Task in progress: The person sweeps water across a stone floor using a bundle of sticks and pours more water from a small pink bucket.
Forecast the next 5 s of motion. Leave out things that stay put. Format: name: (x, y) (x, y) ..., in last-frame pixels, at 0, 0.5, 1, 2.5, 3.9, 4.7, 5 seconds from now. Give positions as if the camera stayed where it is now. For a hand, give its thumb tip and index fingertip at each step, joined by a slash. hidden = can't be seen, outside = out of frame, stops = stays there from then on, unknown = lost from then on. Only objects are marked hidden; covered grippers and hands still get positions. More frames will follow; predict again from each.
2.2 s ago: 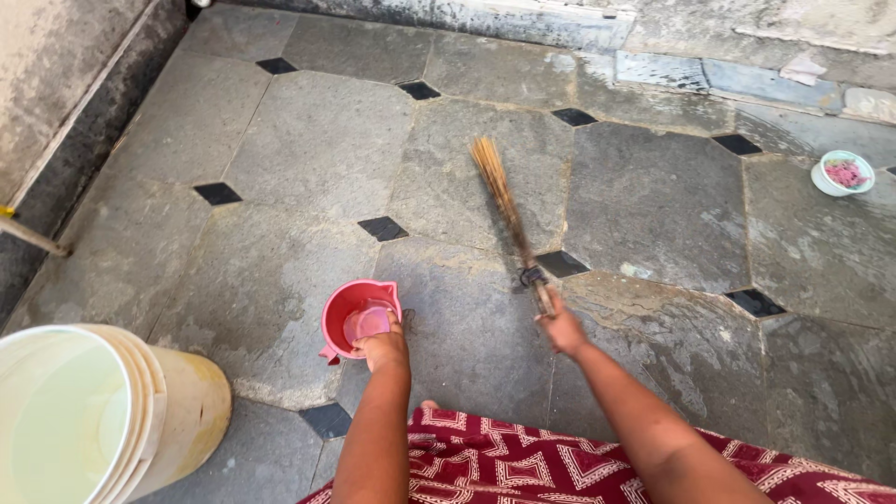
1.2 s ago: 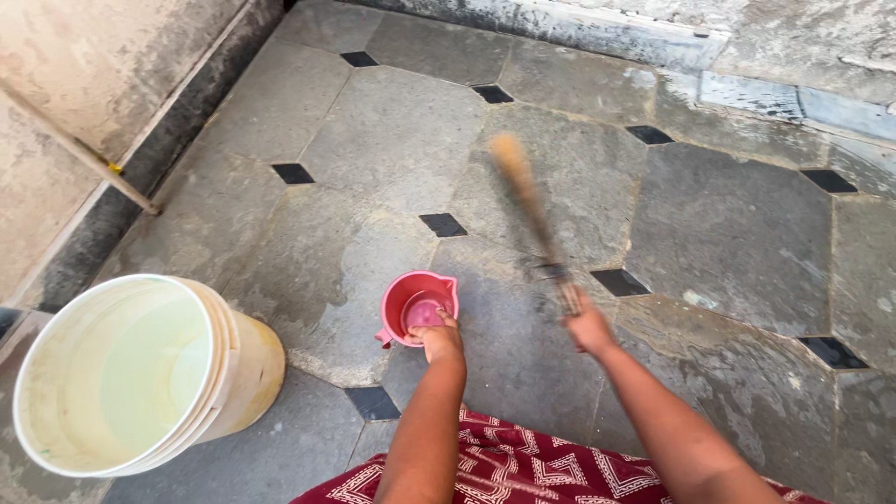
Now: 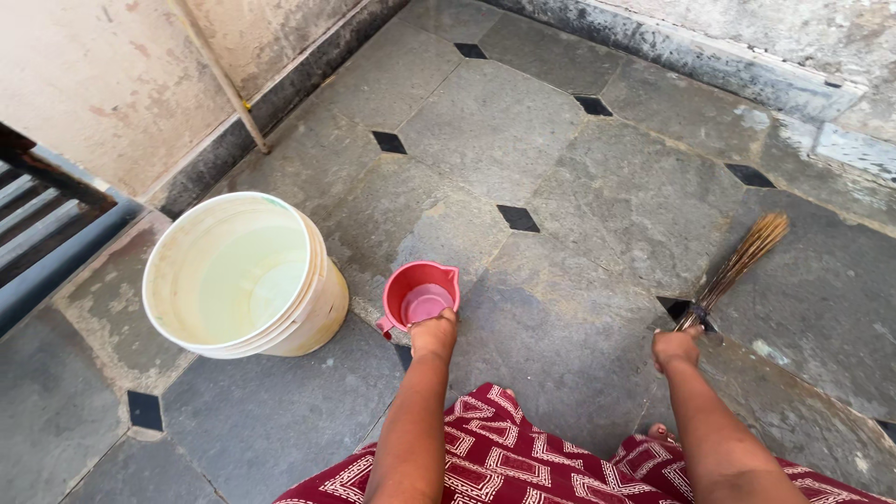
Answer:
stick broom: (728, 276) (493, 232) (635, 255) (492, 244) (496, 255) (495, 327) (567, 228)
small pink bucket with spout: (421, 297) (406, 315) (406, 326) (401, 326) (408, 330) (380, 268) (372, 273)
left hand: (444, 325)/(440, 317) (427, 347)/(423, 333) (434, 356)/(426, 340) (301, 305)/(292, 281) (385, 354)/(363, 356) (361, 292)/(355, 300) (351, 295)/(347, 303)
right hand: (651, 325)/(704, 317) (525, 324)/(539, 286) (590, 336)/(623, 315) (527, 327)/(541, 308) (547, 328)/(558, 316) (573, 353)/(581, 339) (601, 299)/(617, 296)

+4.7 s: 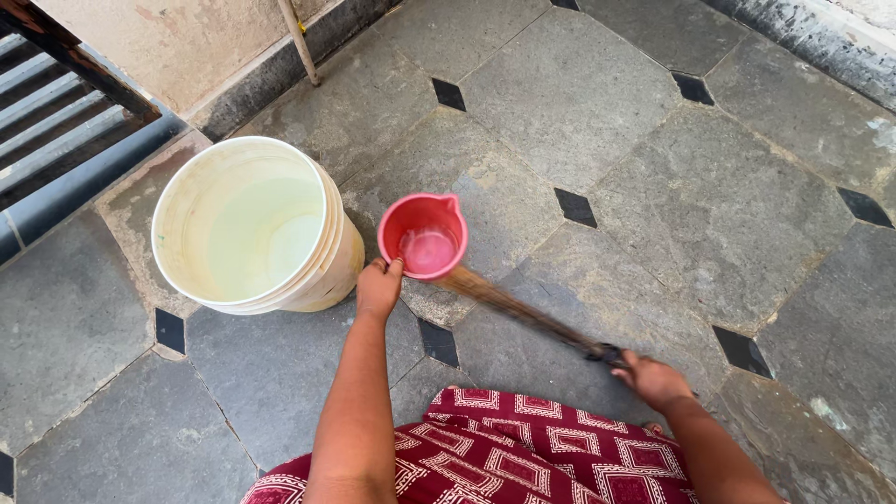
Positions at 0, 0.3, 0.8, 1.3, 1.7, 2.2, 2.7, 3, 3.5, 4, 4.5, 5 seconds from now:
stick broom: (532, 318) (640, 228) (504, 275) (505, 227) (562, 208) (560, 213) (546, 224) (518, 245) (546, 225) (485, 282) (558, 197) (695, 209)
small pink bucket with spout: (423, 237) (414, 240) (394, 231) (395, 240) (408, 250) (418, 236) (411, 236) (410, 216) (408, 210) (416, 212) (453, 240) (445, 259)
left hand: (399, 260)/(391, 265) (388, 260)/(383, 266) (374, 252)/(371, 263) (376, 249)/(373, 265) (391, 240)/(384, 259) (421, 214)/(402, 231) (417, 209)/(393, 224) (396, 204)/(383, 227) (385, 224)/(384, 243) (391, 234)/(392, 252) (427, 253)/(422, 267) (418, 272)/(414, 283)
right hand: (613, 367)/(625, 352) (660, 317)/(679, 317) (569, 338)/(582, 333) (559, 308)/(569, 280) (586, 287)/(600, 264) (588, 305)/(604, 280) (588, 319)/(599, 292) (577, 335)/(584, 304) (587, 303)/(597, 279) (550, 337)/(544, 312) (585, 299)/(600, 267) (684, 300)/(716, 279)

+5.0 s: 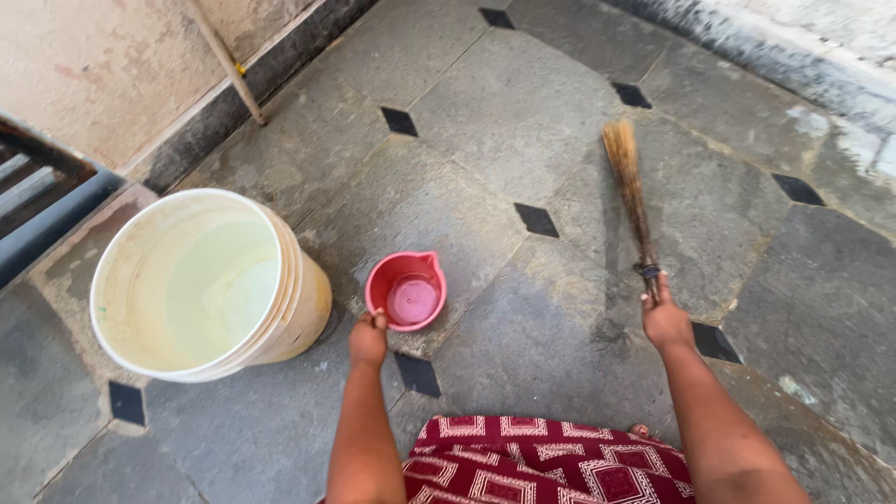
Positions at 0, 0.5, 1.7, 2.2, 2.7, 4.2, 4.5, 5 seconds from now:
stick broom: (636, 210) (616, 220) (689, 212) (634, 187) (567, 113) (380, 153) (429, 141) (378, 149)
left hand: (380, 307)/(378, 318) (372, 275)/(356, 277) (309, 256)/(282, 210) (304, 253)/(274, 208) (302, 247)/(285, 203) (297, 241)/(287, 208) stops
right hand: (640, 298)/(665, 274) (595, 297)/(620, 278) (646, 276)/(667, 270) (585, 256)/(612, 232) (541, 205)/(566, 184) (454, 214)/(447, 186) (493, 186)/(496, 183) (451, 187)/(446, 166)

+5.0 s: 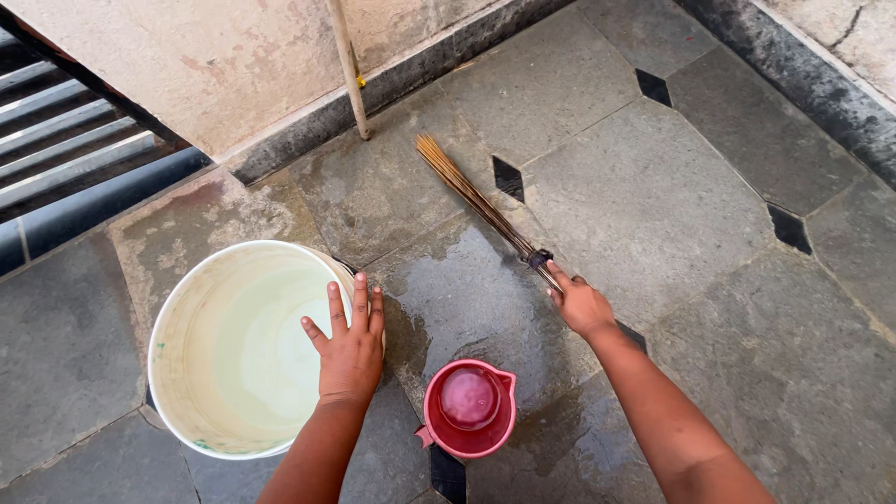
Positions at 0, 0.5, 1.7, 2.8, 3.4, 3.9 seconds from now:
stick broom: (490, 213) (610, 150) (623, 186) (634, 279) (644, 340) (649, 362)
left hand: (369, 330)/(374, 289) (373, 331)/(376, 290) (369, 332)/(375, 292) (372, 327)/(376, 285) (384, 334)/(376, 283) (390, 333)/(386, 289)
right hand: (556, 287)/(559, 259) (620, 241)/(637, 216) (648, 270)/(662, 256) (647, 389)/(670, 361) (671, 450)/(696, 424) (660, 480)/(688, 446)

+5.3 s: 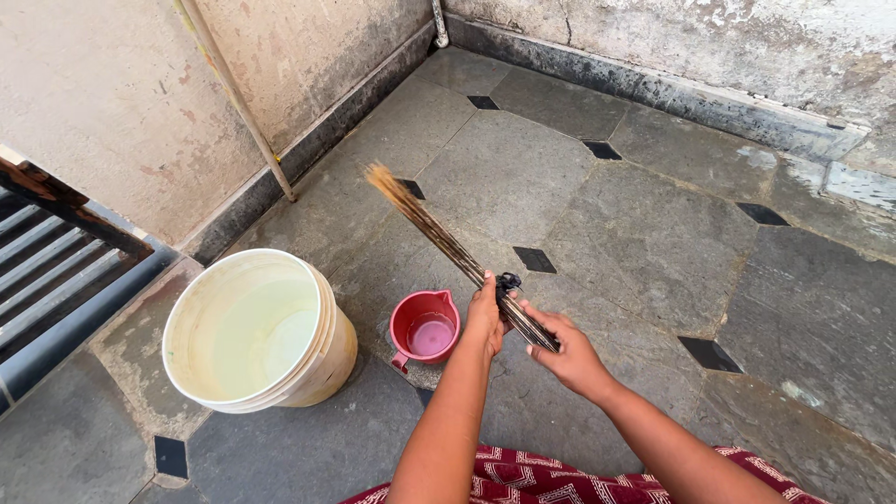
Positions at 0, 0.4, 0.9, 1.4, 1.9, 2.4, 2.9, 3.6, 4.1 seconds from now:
stick broom: (462, 259) (463, 253) (477, 242) (479, 211) (477, 185) (470, 206) (478, 193) (465, 212) (490, 223)
left hand: (488, 273)/(506, 284) (494, 270)/(512, 281) (512, 274)/(526, 282) (526, 270)/(537, 278) (543, 269)/(544, 263) (536, 270)/(536, 265) (544, 274)/(548, 276) (529, 271)/(534, 270) (540, 293)/(536, 294)
right hand: (530, 350)/(528, 306) (547, 330)/(544, 305) (557, 327)/(555, 305) (559, 325)/(557, 308) (595, 311)/(567, 310) (598, 314)/(563, 314) (602, 318)/(567, 319) (572, 314)/(551, 318) (548, 344)/(554, 342)

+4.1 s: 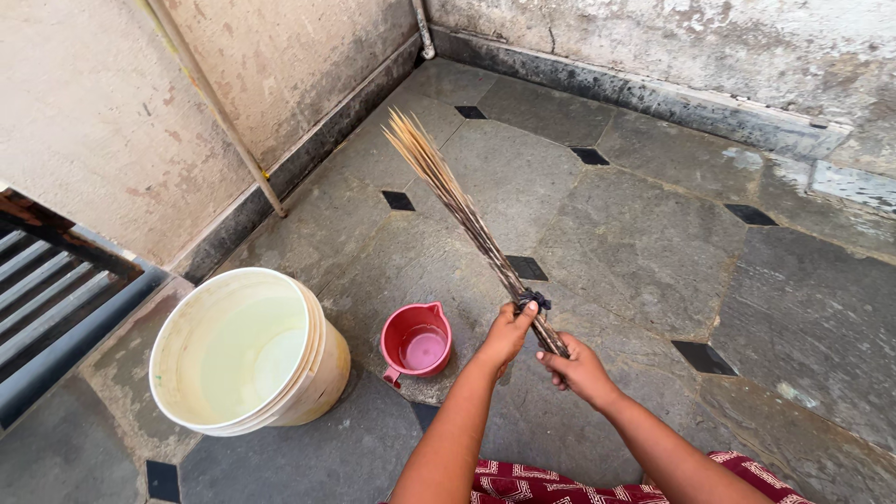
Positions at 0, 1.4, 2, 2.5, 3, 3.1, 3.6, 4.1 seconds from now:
stick broom: (479, 235) (524, 313) (527, 315) (530, 310) (491, 316) (503, 311) (525, 251) (555, 204)
left hand: (531, 304)/(528, 305) (461, 356)/(437, 341) (459, 366)/(435, 351) (459, 367)/(436, 353) (462, 358)/(438, 341) (462, 353)/(436, 331) (504, 353)/(489, 315) (484, 366)/(485, 342)
right hand: (540, 355)/(546, 353) (552, 383)/(560, 377) (557, 383)/(564, 372) (566, 378)/(567, 368) (562, 377)/(567, 356) (572, 370)/(578, 351) (579, 313)/(588, 299) (589, 266)/(601, 259)

